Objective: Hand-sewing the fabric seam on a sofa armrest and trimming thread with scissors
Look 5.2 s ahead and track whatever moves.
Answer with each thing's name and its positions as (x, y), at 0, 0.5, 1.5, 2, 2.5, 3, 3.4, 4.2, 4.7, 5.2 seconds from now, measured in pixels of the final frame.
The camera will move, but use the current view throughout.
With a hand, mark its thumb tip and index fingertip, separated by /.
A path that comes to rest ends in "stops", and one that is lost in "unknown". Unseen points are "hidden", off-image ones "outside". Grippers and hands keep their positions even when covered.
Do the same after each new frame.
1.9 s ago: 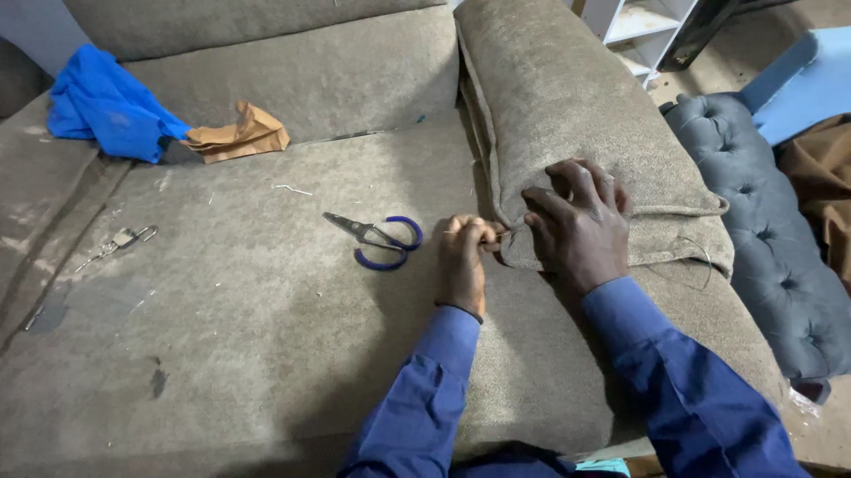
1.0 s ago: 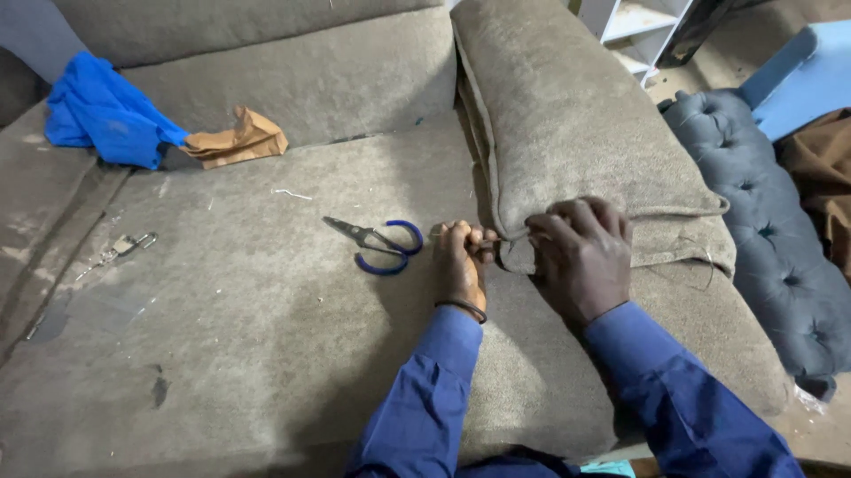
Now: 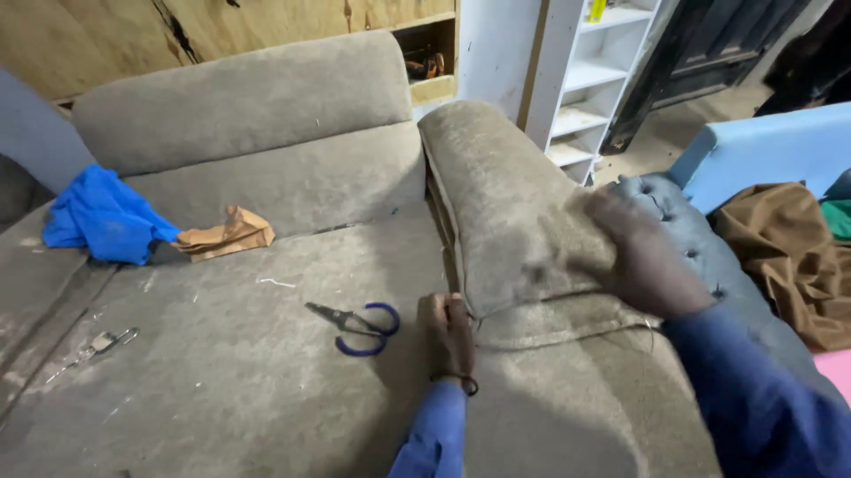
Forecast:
grey-beige armrest cushion: (521, 219) (505, 214) (521, 211) stops
thin beige sewing thread: hidden hidden hidden (481, 344) (487, 357) (486, 339) (478, 335) (476, 331) stops
left hand: (453, 297)/(458, 311) (465, 298)/(459, 296) (476, 331)/(470, 340) (486, 352)/(482, 365) (468, 326)/(481, 337) (479, 327)/(476, 330) (476, 331)/(473, 329) (473, 326)/(471, 331) (464, 316)/(464, 322) (469, 324)/(470, 330)
right hand: (561, 263)/(570, 204) (485, 217)/(509, 167) (485, 335)/(473, 319) (486, 345)/(479, 344) (490, 359)/(489, 364) (498, 352)/(499, 353) (482, 325)/(482, 317) (479, 333)/(478, 327) (472, 327)/(480, 325) (480, 332)/(478, 325)

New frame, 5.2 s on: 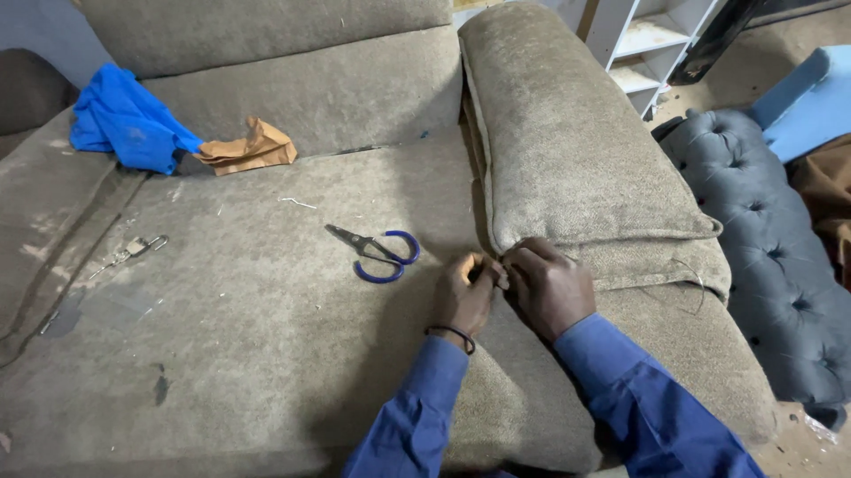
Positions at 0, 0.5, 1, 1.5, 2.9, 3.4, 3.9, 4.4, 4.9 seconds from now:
thin beige sewing thread: (499, 268) hidden hidden hidden (504, 258) (506, 254) (514, 250) stops
left hand: (496, 262)/(497, 268) (496, 256)/(490, 261) (485, 260)/(487, 261) (484, 261)/(491, 254) (493, 257)/(488, 260) (491, 257)/(486, 259) (489, 254)/(482, 257) (495, 265)/(503, 254) (495, 259)/(497, 253)
right hand: (507, 272)/(506, 264) (510, 274)/(506, 264) (511, 270)/(505, 264) (508, 270)/(503, 262) (510, 262)/(517, 265) (520, 245)/(520, 246) (528, 242)/(529, 241) (525, 248)/(529, 243) (527, 250)/(530, 248)

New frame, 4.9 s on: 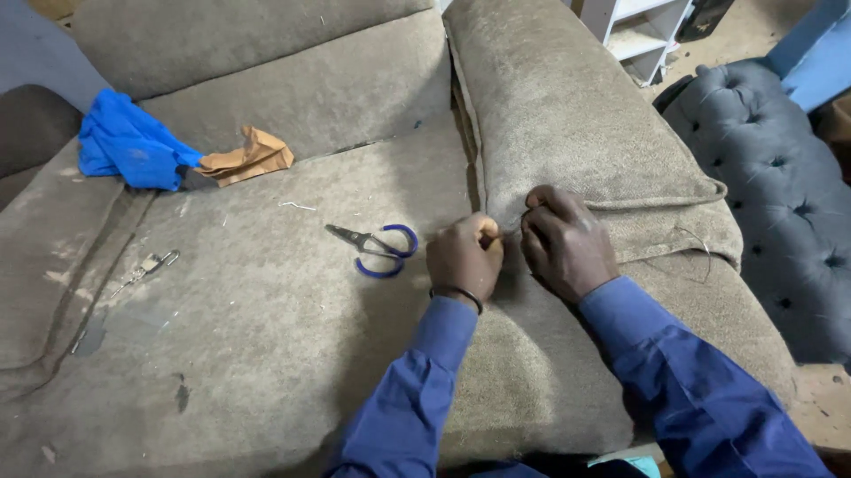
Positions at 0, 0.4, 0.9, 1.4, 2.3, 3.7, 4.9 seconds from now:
thin beige sewing thread: (512, 231) hidden hidden hidden (517, 233) (527, 231) (539, 233)
right hand: (524, 231)/(527, 229) (524, 230)/(529, 228) (528, 233)/(534, 228) (527, 229)/(534, 226) (536, 224)/(544, 222) (568, 241)/(564, 244) (568, 236)/(565, 241)

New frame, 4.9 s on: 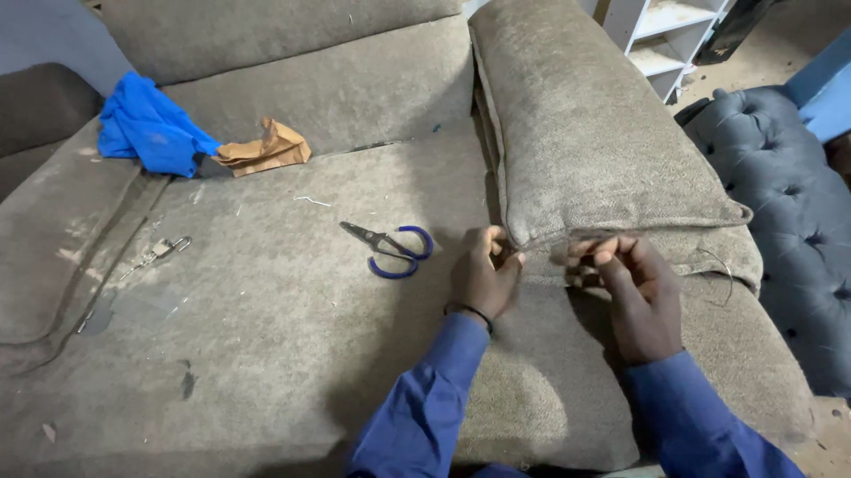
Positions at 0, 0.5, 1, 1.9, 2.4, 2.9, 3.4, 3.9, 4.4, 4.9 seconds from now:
grey-beige armrest cushion: (589, 127) (589, 127) (589, 127) (589, 127) (589, 127) (597, 124) (579, 135) (579, 142) (591, 134) (580, 134)
thin beige sewing thread: (558, 246) (565, 287) (580, 236) hidden hidden hidden hidden hidden (595, 263) (595, 263)
left hand: (521, 258)/(502, 237) (535, 264)/(540, 237) (550, 238)/(557, 241) (571, 242)/(572, 250) (618, 102)/(622, 40) (632, 196)/(609, 138) (528, 219)/(512, 203) (501, 214)/(503, 231) (490, 218)/(496, 245) (484, 228)/(478, 231)
right hand: (591, 251)/(586, 256) (578, 301)/(574, 308) (609, 257)/(608, 228) (592, 246)/(587, 237) (603, 240)/(597, 244) outside (573, 162)/(592, 108) (579, 207)/(597, 151) (722, 170)/(716, 202) (681, 223)/(686, 236)

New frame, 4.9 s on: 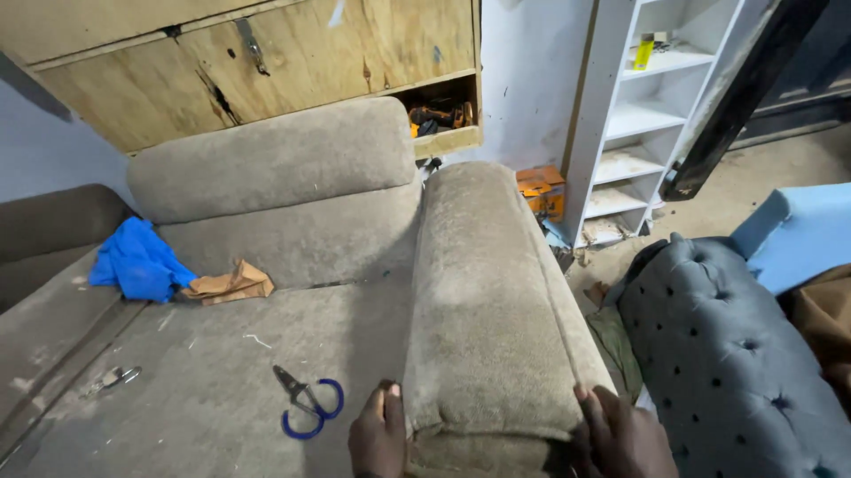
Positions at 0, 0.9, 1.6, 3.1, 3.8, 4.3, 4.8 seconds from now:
left hand: (393, 390)/(395, 387) (403, 350)/(417, 353) (413, 301)/(417, 304) (391, 380)/(395, 398) (399, 383)/(397, 405) (394, 380)/(408, 372) (393, 358)/(407, 378)
right hand: (577, 404)/(587, 418) (564, 313)/(568, 340) (551, 277)/(560, 295) (579, 358)/(598, 396) (583, 369)/(603, 400) (585, 365)/(598, 402) (583, 342)/(596, 369)

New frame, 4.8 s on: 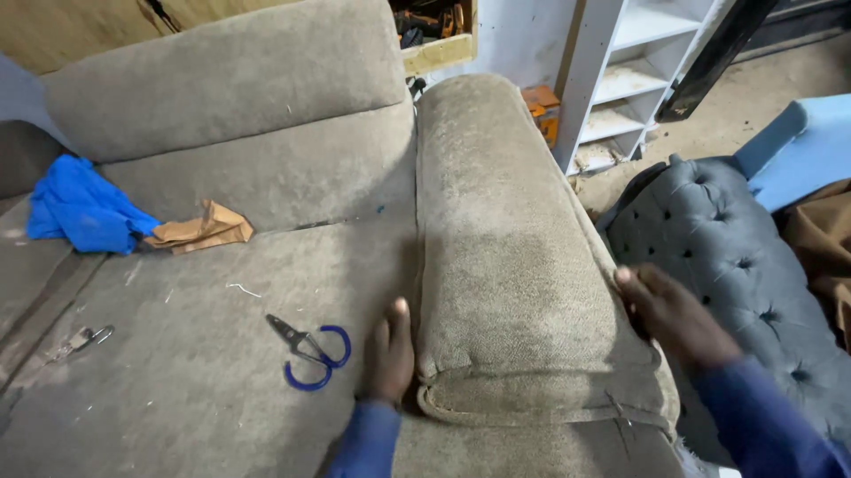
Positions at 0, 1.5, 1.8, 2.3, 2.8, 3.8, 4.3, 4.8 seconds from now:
left hand: (401, 302)/(416, 321) (418, 268)/(419, 272) (416, 270)/(426, 268) (474, 245)/(442, 210) (579, 283)/(558, 228) (580, 283)/(555, 232) (575, 287)/(558, 234) (575, 290)/(558, 236)
right hand: (613, 273)/(625, 301) (425, 295)/(424, 251) (410, 358)/(415, 279) (560, 291)/(591, 258) (600, 286)/(610, 313) (568, 228)/(573, 248) (578, 250)/(590, 284) (600, 268)/(610, 301)

